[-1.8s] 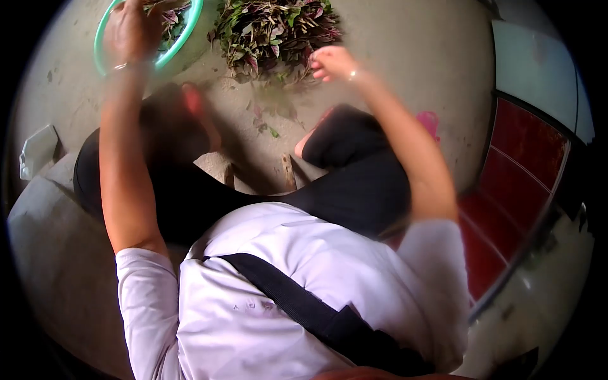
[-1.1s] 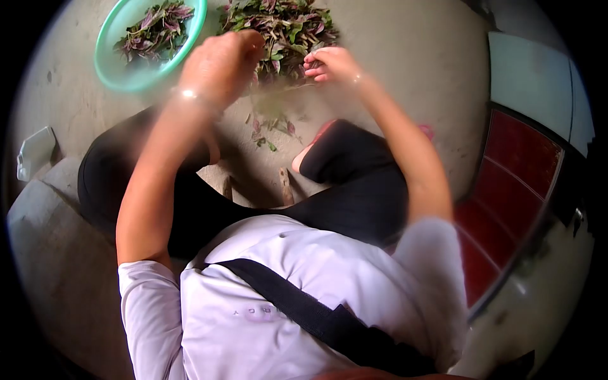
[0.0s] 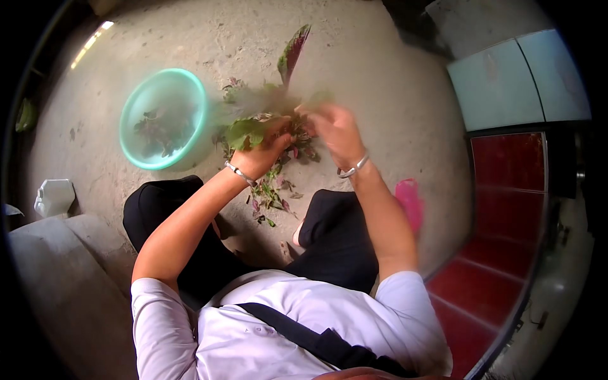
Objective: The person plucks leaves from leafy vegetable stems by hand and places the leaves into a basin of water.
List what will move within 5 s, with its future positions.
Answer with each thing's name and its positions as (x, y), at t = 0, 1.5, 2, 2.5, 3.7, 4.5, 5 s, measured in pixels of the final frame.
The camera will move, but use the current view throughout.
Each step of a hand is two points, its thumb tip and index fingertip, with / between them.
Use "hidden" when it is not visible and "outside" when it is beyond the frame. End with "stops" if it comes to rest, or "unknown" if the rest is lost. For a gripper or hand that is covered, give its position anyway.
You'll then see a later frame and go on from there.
amaranth sprig with broad green and purple leaves: (280, 103) (323, 94) (354, 83) (324, 96) (307, 98) (286, 117) (289, 115)
left hand: (290, 139)/(289, 125) (282, 128)/(283, 133) (251, 120)/(256, 124) (274, 121)/(275, 110) (263, 175)/(268, 156) (291, 145)/(292, 152) (287, 142)/(288, 136)
right hand: (307, 114)/(300, 110) (328, 100)/(326, 104) (347, 92)/(344, 94) (328, 99)/(326, 103) (318, 113)/(323, 109) (310, 116)/(306, 110) (313, 115)/(310, 109)

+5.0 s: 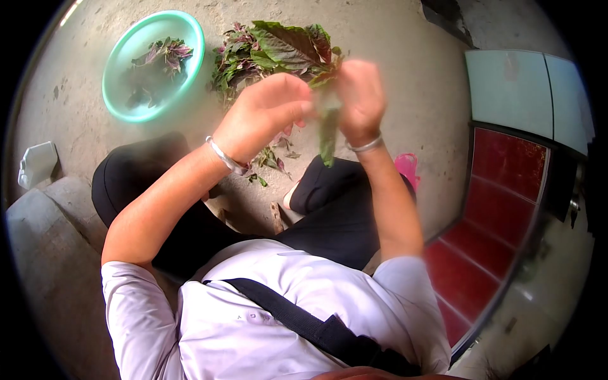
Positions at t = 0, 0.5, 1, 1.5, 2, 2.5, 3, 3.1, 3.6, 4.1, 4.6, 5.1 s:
amaranth sprig with broad green and purple leaves: (313, 70) (306, 70) (307, 69) (318, 62) (324, 62) (319, 68) (318, 66) (317, 68) (304, 78) (292, 85) (293, 74) (312, 63)
left hand: (309, 105)/(309, 97) (322, 124)/(306, 95) (299, 107)/(294, 97) (299, 102)/(296, 100) (295, 101)/(296, 99) (293, 102)/(295, 99) (290, 95)/(298, 97) (289, 96)/(301, 96) (295, 92)/(307, 95) (301, 97)/(310, 103) (306, 123)/(311, 131) (285, 150)/(288, 135)
right hand: (342, 76)/(342, 68) (335, 76)/(333, 68) (337, 75)/(335, 68) (334, 81)/(341, 74) (331, 85)/(333, 71) (329, 81)/(337, 75) (333, 84)/(338, 78) (333, 84)/(337, 77) (326, 86)/(326, 76) (322, 88)/(320, 80) (323, 86)/(325, 79) (337, 78)/(336, 72)

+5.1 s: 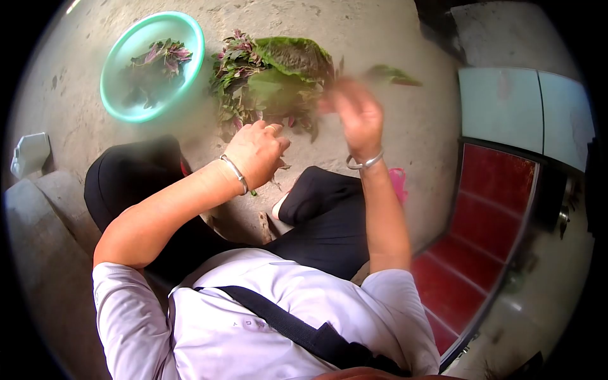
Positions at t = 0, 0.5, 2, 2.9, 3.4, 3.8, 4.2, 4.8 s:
amaranth sprig with broad green and purple leaves: (312, 78) (305, 77) (322, 115) (342, 110) (278, 91) hidden hidden hidden
left hand: (279, 161)/(282, 146) (299, 124)/(295, 110) (284, 121)/(280, 116) (271, 84)/(276, 91) (256, 87)/(257, 82) (183, 48)/(179, 38) (210, 56)/(203, 46) (248, 88)/(249, 88)
right hand: (334, 94)/(334, 88) (333, 95)/(326, 91) (336, 103)/(327, 99) (352, 89)/(344, 85) (311, 97)/(304, 93) (298, 92)/(299, 90) (292, 94)/(290, 97) (324, 98)/(321, 101)

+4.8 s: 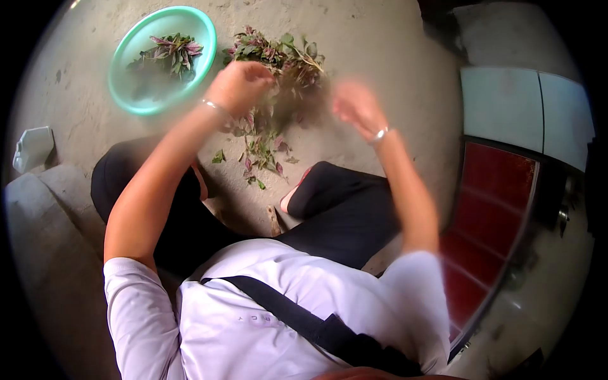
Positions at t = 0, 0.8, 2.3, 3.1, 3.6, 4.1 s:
amaranth sprig with narrow red-veined leaves: (299, 100) (296, 53) (314, 77) (316, 111) (314, 120) (308, 119)
left hand: (270, 80)/(269, 81) (293, 80)/(301, 84) (297, 96)/(301, 100) (317, 134)/(320, 133) (308, 126)/(310, 116) (312, 143)/(325, 134)
right hand: (339, 92)/(335, 95) (314, 119)/(316, 115) (334, 108)/(333, 104) (346, 117)/(333, 107) (340, 113)/(329, 108) (346, 108)/(338, 101)

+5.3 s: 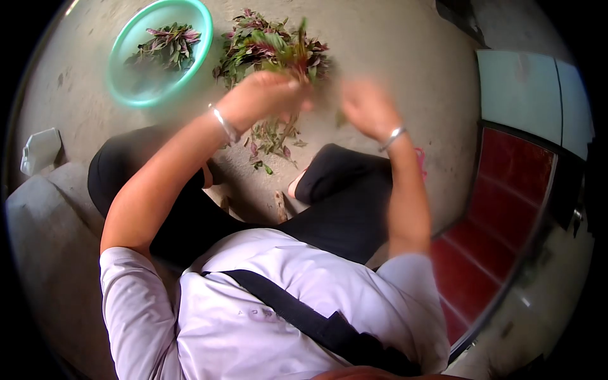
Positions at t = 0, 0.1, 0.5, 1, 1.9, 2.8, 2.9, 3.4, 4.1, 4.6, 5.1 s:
amaranth sprig with narrow red-veined leaves: (295, 62) (277, 48) (264, 46) (266, 45) (319, 73) (330, 68) (340, 71) (358, 64) (302, 86) (299, 87) (274, 71)
left hand: (298, 86)/(309, 92) (284, 64)/(300, 68) (272, 55)/(284, 56) (280, 63)/(283, 66) (295, 105)/(302, 107) (295, 93)/(298, 95) (292, 79)/(297, 83) (261, 49)/(262, 45) (307, 89)/(311, 80) (303, 89)/(310, 79) (272, 72)/(280, 62)
right hand: (346, 100)/(348, 101) (335, 118)/(337, 120) (299, 111)/(287, 112) (301, 110)/(295, 119) (319, 82)/(319, 85) (331, 79)/(323, 78) (335, 80)/(329, 68) (353, 68)/(342, 61) (318, 95)/(314, 78) (320, 96)/(311, 80) (326, 81)/(319, 67)

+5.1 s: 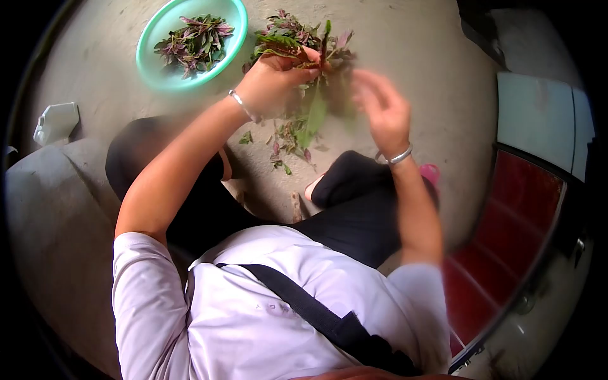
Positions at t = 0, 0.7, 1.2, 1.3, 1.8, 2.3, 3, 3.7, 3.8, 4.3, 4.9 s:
amaranth sprig with narrow red-veined leaves: (315, 72) (333, 123) (345, 90) (348, 86) (346, 91) (338, 90) (332, 74) (334, 69) (337, 69) (330, 72) (340, 69)
left hand: (313, 73)/(322, 65) (340, 133)/(350, 126) (346, 93)/(351, 92) (338, 96)/(343, 98) (336, 89)/(341, 93) (330, 81)/(336, 83) (321, 66)/(329, 71) (326, 67)/(332, 72) (329, 68)/(336, 71) (335, 81)/(339, 79) (333, 83)/(337, 81)
right hand: (363, 89)/(358, 74) (351, 105)/(351, 101) (362, 93)/(363, 91) (368, 90)/(364, 89) (369, 87)/(363, 86) (367, 86)/(359, 85) (355, 95)/(354, 89) (354, 93)/(351, 86) (355, 93)/(352, 86) (350, 96)/(348, 88) (346, 95)/(336, 91)

